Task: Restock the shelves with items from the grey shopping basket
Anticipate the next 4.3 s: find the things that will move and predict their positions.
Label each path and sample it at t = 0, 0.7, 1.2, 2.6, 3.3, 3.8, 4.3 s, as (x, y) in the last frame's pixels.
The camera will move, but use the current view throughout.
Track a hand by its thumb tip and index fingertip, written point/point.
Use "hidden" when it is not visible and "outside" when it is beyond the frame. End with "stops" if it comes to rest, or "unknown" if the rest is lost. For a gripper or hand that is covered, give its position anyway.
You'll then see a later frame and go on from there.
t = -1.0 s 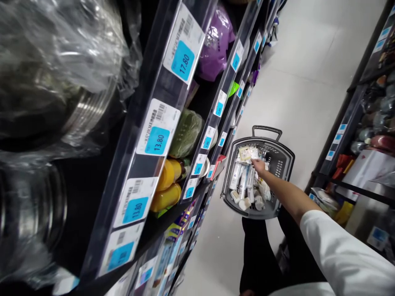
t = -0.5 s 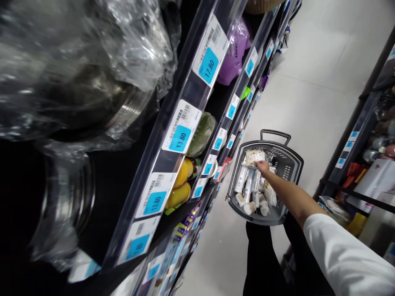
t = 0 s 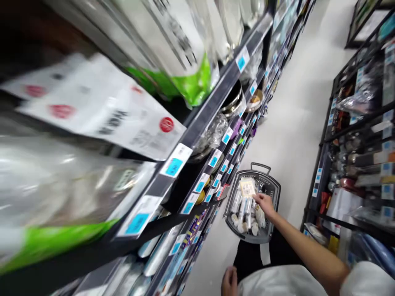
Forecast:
toothpick packet with green clover: (248, 187) outside outside outside hidden hidden hidden
right hand: (251, 193)/(257, 202) outside unknown

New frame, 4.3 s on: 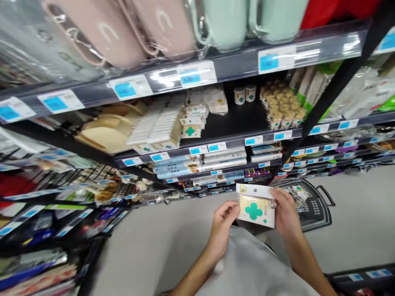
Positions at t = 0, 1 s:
toothpick packet with green clover: (256, 206) (185, 160)
left hand: (239, 206)/(240, 208) (175, 158)/(179, 159)
right hand: (270, 189)/(274, 200) (195, 154)/(196, 149)

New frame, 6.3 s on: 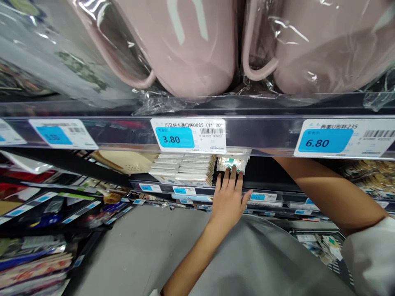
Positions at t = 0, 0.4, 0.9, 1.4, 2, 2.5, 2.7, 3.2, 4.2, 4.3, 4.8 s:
toothpick packet with green clover: (231, 164) (231, 162) (231, 159) (230, 160) (230, 159) (231, 157) (231, 156) (232, 158) (232, 162) (233, 163) (230, 157)
left hand: (250, 189)/(242, 171) (251, 188)/(242, 169) (251, 180)/(241, 165) (250, 171)/(241, 160) (246, 173)/(240, 159) (245, 176)/(238, 162) (244, 177)/(236, 163) (242, 181)/(236, 168) (244, 195)/(237, 177) (245, 195)/(237, 177) (245, 182)/(236, 168)

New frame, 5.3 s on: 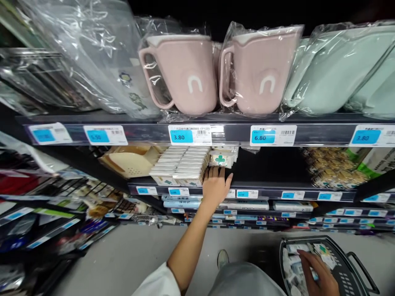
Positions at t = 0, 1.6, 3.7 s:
toothpick packet with green clover: (220, 160) (221, 168) (221, 169)
left hand: (230, 174)/(223, 168) (227, 175)/(225, 175) (228, 181)/(223, 177)
right hand: (302, 260)/(296, 253) (302, 276)/(296, 266) unknown

